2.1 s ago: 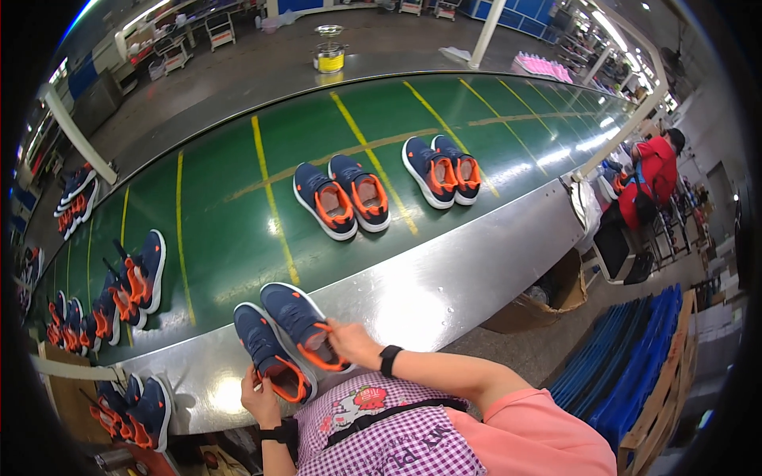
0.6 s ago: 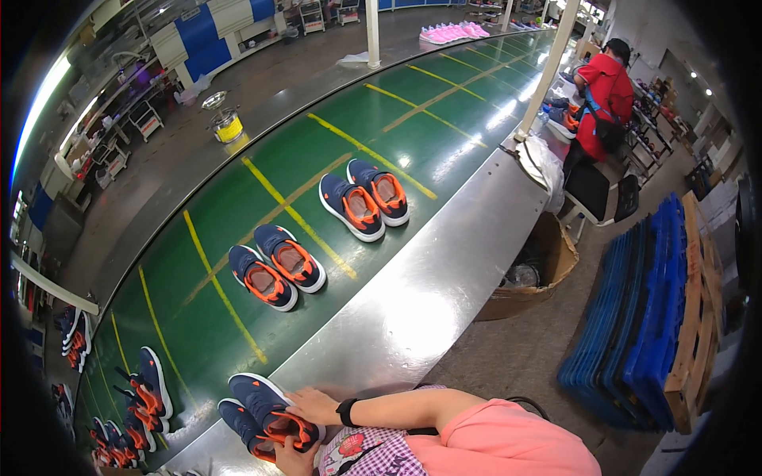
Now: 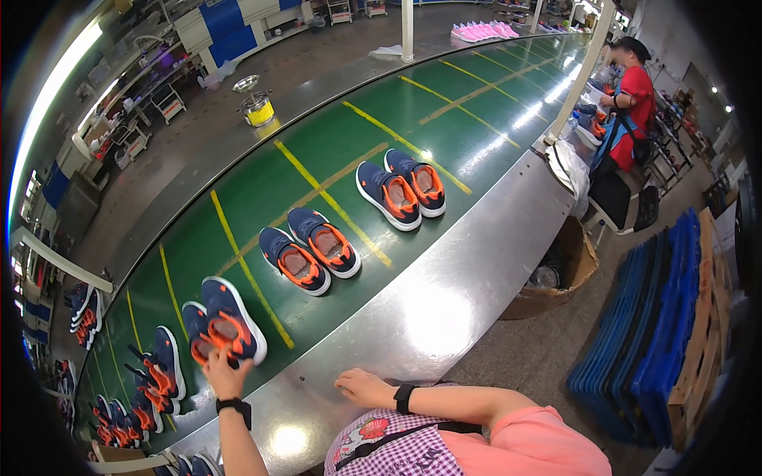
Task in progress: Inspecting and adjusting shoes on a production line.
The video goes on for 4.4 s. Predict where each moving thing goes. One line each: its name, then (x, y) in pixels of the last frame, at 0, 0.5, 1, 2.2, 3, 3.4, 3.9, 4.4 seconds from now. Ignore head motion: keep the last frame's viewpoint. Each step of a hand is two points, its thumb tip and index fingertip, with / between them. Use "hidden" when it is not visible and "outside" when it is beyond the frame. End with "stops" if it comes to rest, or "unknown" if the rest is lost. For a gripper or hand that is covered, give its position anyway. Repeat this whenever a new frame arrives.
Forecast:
navy and orange sneaker: (202, 336) (217, 319) stops
navy and orange sneaker: (233, 321) (240, 298) stops
navy and orange sneaker: (166, 364) (166, 364) (166, 364) (213, 410) (258, 413) stops
navy and orange sneaker: (152, 390) (152, 390) (152, 390) (193, 439) (216, 447) stops
left hand: (247, 364)/(228, 350) (236, 392)/(222, 378) (216, 418)/(195, 405) (242, 427)/(234, 426) (317, 432)/(307, 430) (278, 419)/(266, 405) (287, 434)/(278, 420) (292, 431)/(280, 417)
right hand: (344, 392)/(338, 386) (340, 406)/(334, 401) (334, 412)/(331, 408) (321, 417)/(317, 408) (302, 413)/(296, 396) (308, 418)/(289, 396) (307, 413)/(297, 395) (305, 418)/(295, 398)

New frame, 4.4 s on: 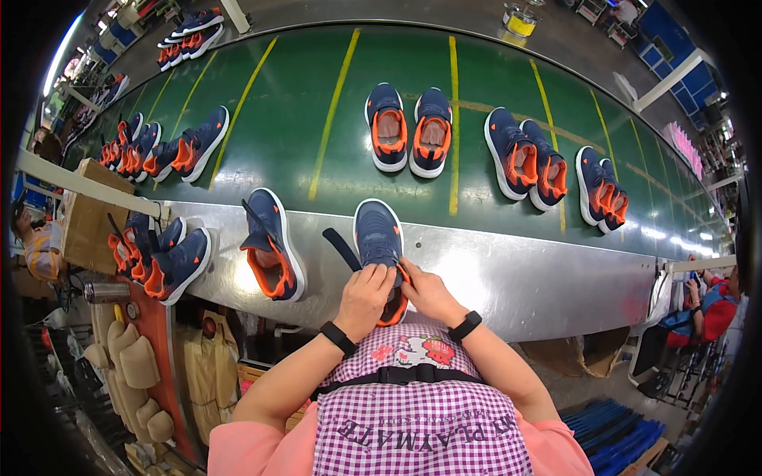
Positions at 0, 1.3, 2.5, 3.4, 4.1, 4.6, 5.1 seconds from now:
navy and orange sneaker: (380, 255) (372, 255) (369, 258) (365, 256) (430, 241) (416, 241) (416, 241)
navy and orange sneaker: (273, 244) (273, 244) (273, 244) (273, 244) (264, 244) (338, 256) (347, 238)
left hand: (386, 291)/(391, 268) (384, 294)/(390, 277) (378, 287)/(382, 279) (357, 286)/(352, 257) (257, 271)/(233, 257) (333, 288)/(315, 262) (363, 266)/(363, 257)
right hand: (403, 286)/(406, 259) (298, 235)/(317, 213) (397, 267)/(393, 266) (380, 288)/(389, 265) (456, 259)/(456, 243) (371, 293)/(367, 277) (348, 305)/(346, 291)

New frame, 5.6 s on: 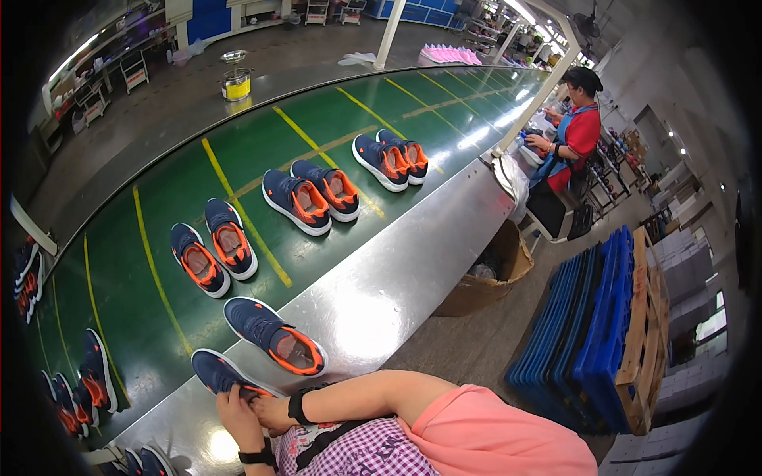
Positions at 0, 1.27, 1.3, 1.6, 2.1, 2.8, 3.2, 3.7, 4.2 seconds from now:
navy and orange sneaker: (233, 380) (225, 387) (224, 388) (224, 387) (229, 393) (228, 392) (227, 391) (230, 392) (221, 398)
left hand: (242, 404)/(235, 387) (246, 412)/(237, 400) (245, 414)/(236, 402) (218, 395)/(212, 387) (210, 378)/(208, 380) (223, 394)/(228, 392) (233, 400)/(242, 405) (244, 403)/(253, 419) (244, 417)/(233, 409)
right hand: (274, 433)/(258, 425) (270, 431)/(262, 427) (270, 432)/(262, 428) (276, 430)/(263, 420) (278, 433)/(263, 417) (277, 421)/(273, 410) (277, 420)/(273, 409) (276, 423)/(271, 413) (268, 432)/(254, 421)

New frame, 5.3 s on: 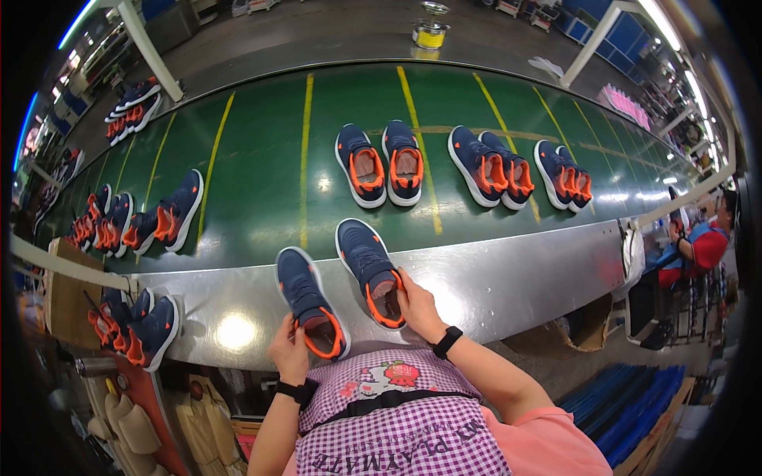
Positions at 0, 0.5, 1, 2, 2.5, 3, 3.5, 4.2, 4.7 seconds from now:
navy and orange sneaker: (371, 273) (368, 273) (360, 270) (301, 183) stops
navy and orange sneaker: (311, 302) (330, 294) (321, 289) (265, 202) stops
navy and orange sneaker: (180, 211) (180, 211) (180, 211) (180, 211) (180, 211) (168, 225) (196, 233) (221, 298) (233, 294)
navy and orange sneaker: (144, 228) (144, 228) (144, 228) (144, 228) (149, 226) (146, 228) (178, 256) (197, 318) (197, 318)
left hand: (299, 329)/(289, 316) (329, 322)/(316, 306) (368, 333)/(354, 304) (229, 242)/(221, 229) (154, 246)/(151, 240) (171, 239)/(171, 235) (197, 255)/(197, 250) (255, 324)/(244, 317) (266, 322)/(260, 321)
right hand: (397, 294)/(399, 269) (394, 291)/(394, 273) (375, 294)/(380, 267) (373, 323)/(370, 313) (358, 330)/(364, 327) (346, 330)/(353, 323) (358, 326)/(362, 322) (365, 329)/(365, 322) (369, 336)/(367, 325)

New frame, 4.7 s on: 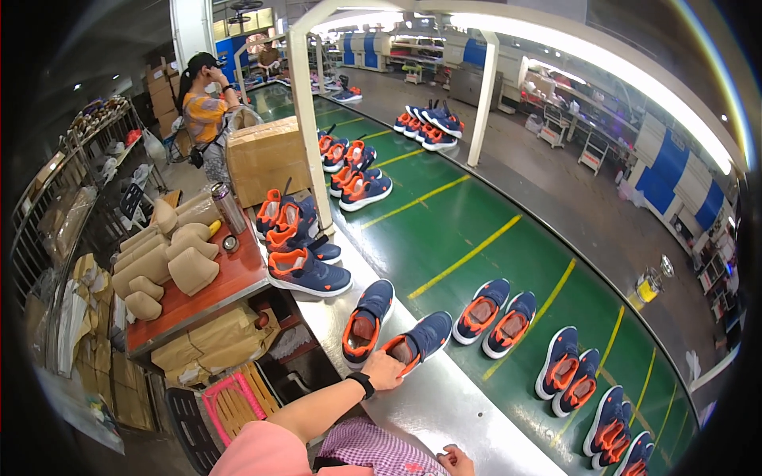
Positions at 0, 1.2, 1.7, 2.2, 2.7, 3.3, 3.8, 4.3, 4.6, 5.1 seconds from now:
navy and orange sneaker: (417, 344) (415, 343) (448, 383) (449, 397) (449, 397) (445, 392) (446, 391) (447, 393) (447, 389) (445, 386)
left hand: (401, 378)/(396, 372) (408, 375)/(400, 371) (436, 432)/(436, 422) (444, 425)/(453, 417) (431, 427)/(444, 421) (457, 412)/(463, 413) (446, 413)/(451, 413) (418, 378)/(422, 375) (432, 411)/(444, 402) (431, 399)/(433, 393)
right hand: (441, 457)/(446, 450) (442, 453)/(447, 448) (461, 424)/(471, 413) (436, 432)/(457, 416) (437, 426)/(455, 416) (434, 421)/(450, 415) (430, 423)/(445, 417) (436, 421)/(450, 412) (432, 423)/(444, 422) (398, 421)/(409, 412)

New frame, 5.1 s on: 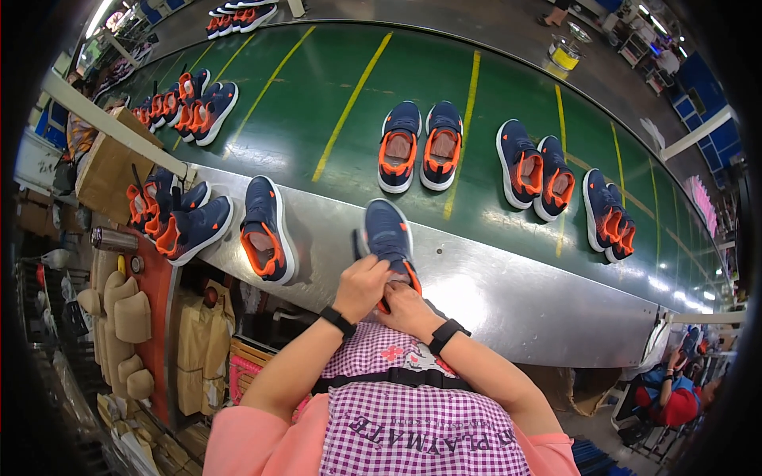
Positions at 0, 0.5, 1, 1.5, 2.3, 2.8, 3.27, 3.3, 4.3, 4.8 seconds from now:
left hand: (388, 274)/(386, 267) (404, 278)/(405, 271) (396, 281)/(401, 264) (390, 286)/(404, 268) (392, 286)/(401, 275) (389, 285)/(398, 274) (388, 281)/(395, 271) (388, 281)/(395, 271) (380, 276)/(387, 267) (260, 231)/(252, 221)
right hand: (377, 313)/(381, 295) (374, 302)/(374, 283) (372, 303)/(371, 286) (385, 326)/(384, 317) (423, 252)/(419, 252) (409, 270)/(404, 268) (406, 270)/(405, 265) (407, 271)/(407, 264) (392, 282)/(401, 277) (391, 279)/(403, 271)

